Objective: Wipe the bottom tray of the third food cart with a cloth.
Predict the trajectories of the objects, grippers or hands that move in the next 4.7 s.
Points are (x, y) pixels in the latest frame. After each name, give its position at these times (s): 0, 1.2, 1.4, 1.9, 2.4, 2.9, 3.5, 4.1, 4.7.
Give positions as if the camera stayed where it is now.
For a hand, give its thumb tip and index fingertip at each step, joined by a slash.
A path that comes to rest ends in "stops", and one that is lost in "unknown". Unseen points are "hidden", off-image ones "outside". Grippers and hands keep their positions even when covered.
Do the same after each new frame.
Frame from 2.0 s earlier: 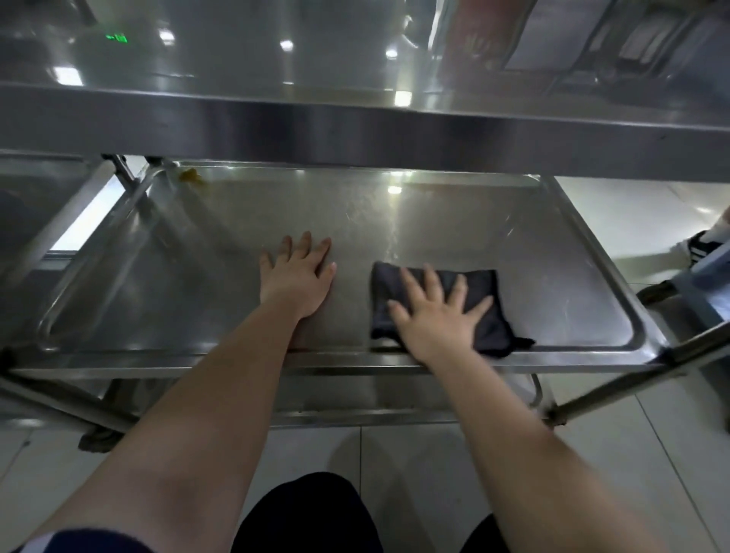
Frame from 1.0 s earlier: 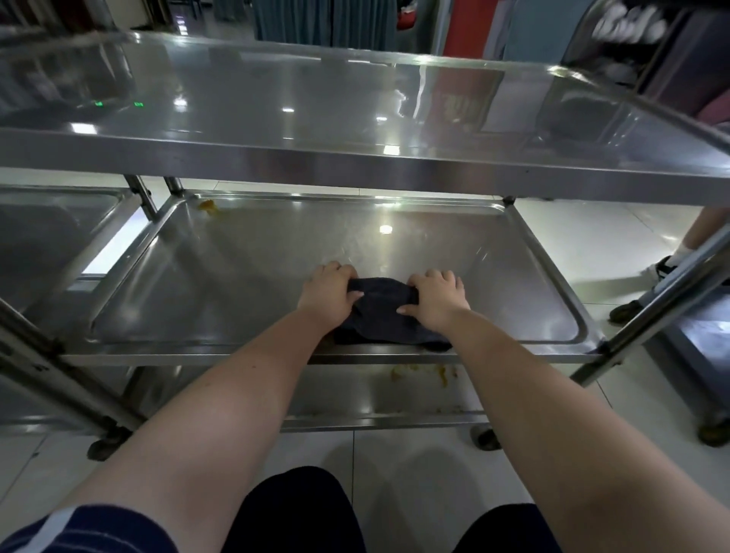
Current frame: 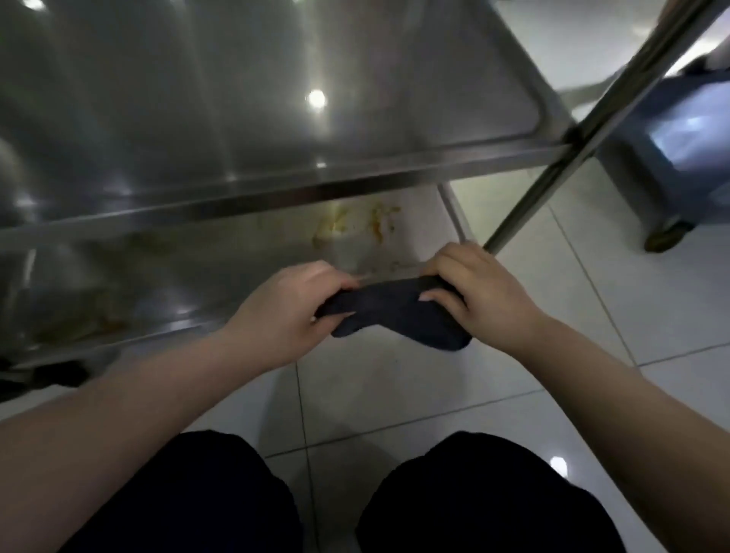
dark folded cloth: (397, 310) (389, 257) (385, 225) (386, 225) (366, 189) (411, 169) (414, 189) (385, 199) (386, 221)
left hand: (343, 309)/(355, 295) (322, 228)/(316, 203) (322, 229)/(314, 206) (323, 228)/(316, 206) (323, 230)/(314, 206) (324, 228)/(313, 204) (304, 229)/(297, 207) (284, 233)/(279, 209) (285, 233)/(280, 209)
right hand: (421, 289)/(428, 280) (366, 262)/(363, 236) (358, 224)/(359, 202) (360, 230)/(361, 205) (338, 187)/(338, 167) (388, 172)/(391, 153) (395, 194)/(395, 173) (360, 213)/(364, 184) (366, 234)/(366, 204)

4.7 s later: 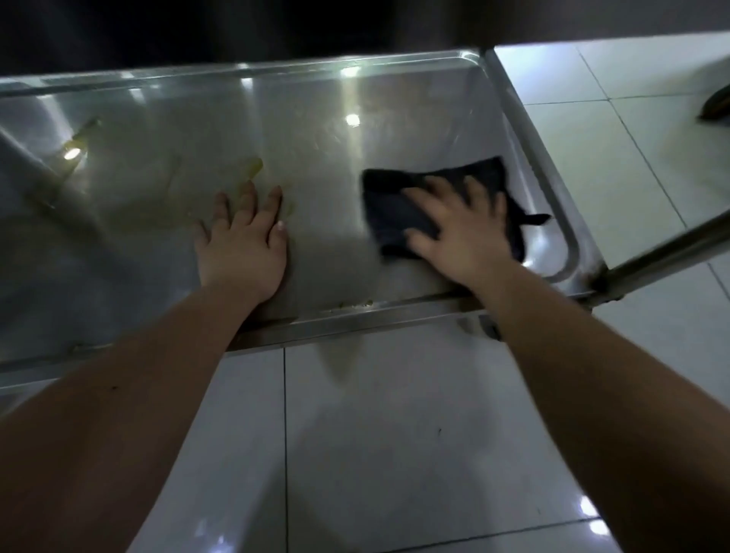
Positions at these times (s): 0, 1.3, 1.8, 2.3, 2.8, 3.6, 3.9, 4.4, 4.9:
dark folded cloth: (443, 213) (447, 251) (368, 182) (473, 139) (414, 148) (491, 229) (458, 251) (220, 282) (230, 190)
left hand: (277, 222)/(273, 184) (278, 221)/(273, 184) (281, 224)/(268, 185) (282, 224)/(272, 185) (280, 222)/(269, 183) (190, 240)/(195, 201) (176, 243)/(179, 207) (100, 233)/(100, 192) (106, 240)/(108, 202)
right hand: (408, 231)/(410, 184) (411, 281)/(412, 225) (323, 198)/(324, 156) (428, 148)/(440, 117) (377, 161)/(381, 127) (448, 244)/(451, 202) (416, 272)/(418, 226) (156, 309)/(169, 247) (179, 208)/(193, 162)

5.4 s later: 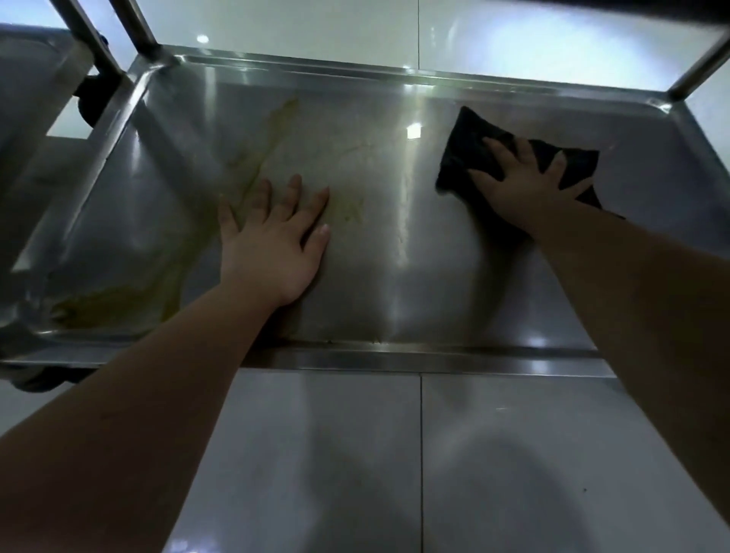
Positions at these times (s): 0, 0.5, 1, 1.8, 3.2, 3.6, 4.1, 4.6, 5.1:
dark folded cloth: (519, 172) (417, 156) (408, 235) (437, 291) (300, 232) (273, 297) (262, 302) (271, 163) (236, 293)
left hand: (322, 223)/(322, 183) (324, 221)/(315, 178) (320, 223)/(316, 182) (321, 221)/(318, 183) (367, 224)/(347, 179) (352, 303)/(329, 230) (345, 305)/(317, 237) (336, 164)/(308, 125) (309, 313)/(283, 243)
right hand: (469, 171)/(490, 143) (384, 165)/(386, 129) (357, 250)/(369, 200) (390, 321)/(397, 257) (432, 290)/(442, 247) (412, 243)/(415, 196) (371, 233)/(372, 194) (368, 232)/(372, 193) (371, 237)/(375, 198)

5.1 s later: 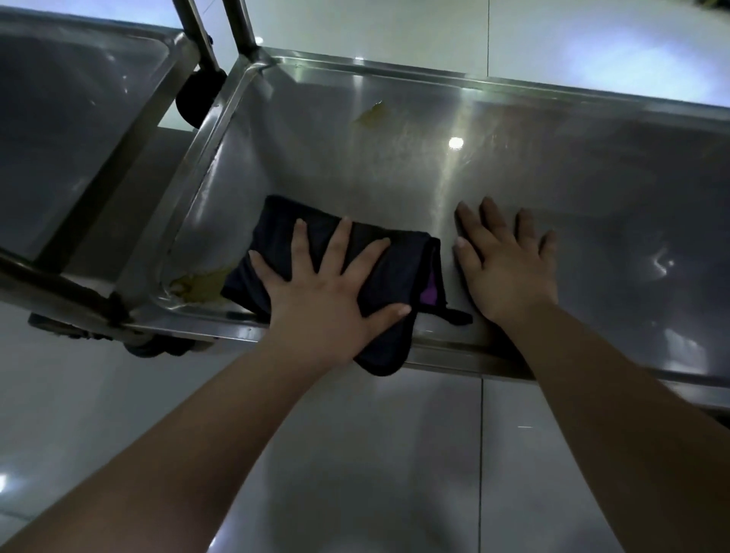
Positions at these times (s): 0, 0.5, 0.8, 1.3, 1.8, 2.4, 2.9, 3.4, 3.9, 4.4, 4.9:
dark folded cloth: (336, 282) (373, 162) (357, 239) (339, 282) (307, 267) (317, 278) (290, 285) (256, 285) (258, 286) (264, 240) (284, 194)
left hand: (407, 306)/(381, 238) (437, 176)/(407, 130) (428, 263)/(400, 194) (415, 315)/(386, 232) (390, 289)/(349, 213) (399, 291)/(349, 218) (381, 293)/(321, 221) (339, 303)/(287, 226) (339, 301)/(293, 227) (335, 251)/(299, 187) (350, 212)/(316, 153)
right hand: (460, 239)/(464, 202) (463, 238)/(467, 200) (462, 238)/(466, 203) (445, 237)/(447, 203) (417, 247)/(424, 207) (414, 252)/(425, 212) (411, 255)/(422, 214) (412, 254)/(424, 213) (414, 254)/(424, 216) (388, 228)/(395, 190) (388, 229)/(395, 189)

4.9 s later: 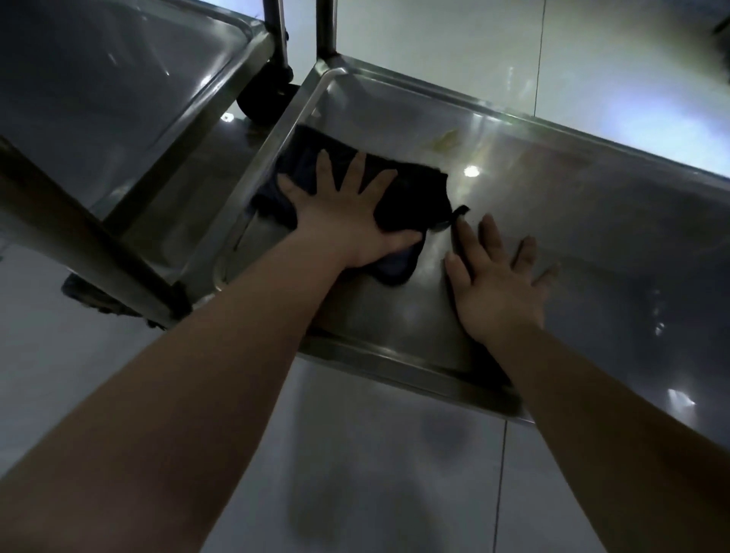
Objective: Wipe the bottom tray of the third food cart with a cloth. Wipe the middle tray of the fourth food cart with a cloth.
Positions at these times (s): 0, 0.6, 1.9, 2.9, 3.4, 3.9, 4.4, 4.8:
dark folded cloth: (351, 202) (380, 178) (528, 333) (567, 287) outside (573, 354) (693, 413) outside
left hand: (418, 233)/(389, 167) (445, 206)/(418, 150) (615, 370)/(575, 291) (451, 276)/(450, 234) (463, 281)/(458, 241) (536, 273)/(536, 244) (660, 345)/(655, 328) outside
right hand: (450, 255)/(462, 216) (464, 295)/(470, 250) (672, 321)/(673, 287) (505, 266)/(521, 226) (693, 360)/(723, 328) (620, 323)/(620, 287) outside outside

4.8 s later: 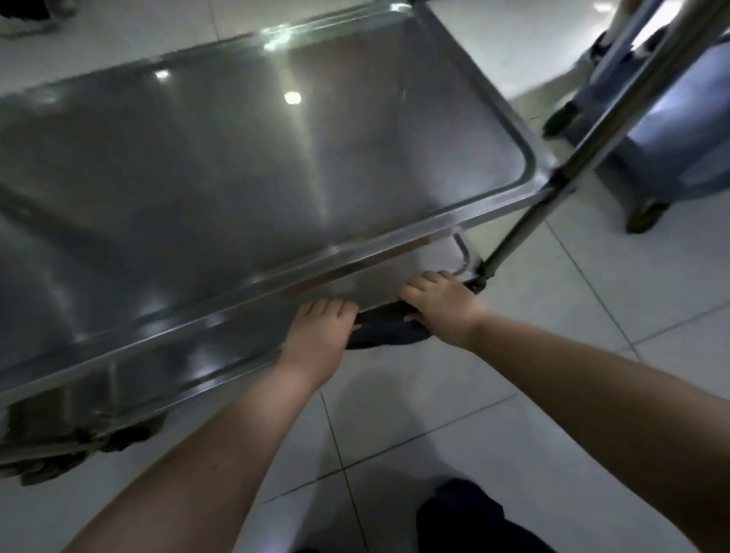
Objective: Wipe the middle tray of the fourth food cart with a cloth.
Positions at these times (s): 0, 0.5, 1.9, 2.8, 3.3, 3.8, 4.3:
dark folded cloth: (386, 326) outside hidden outside outside outside outside
left hand: (346, 337)/(342, 328) (697, 275)/(682, 250) unknown
right hand: (405, 312)/(401, 296) outside unknown

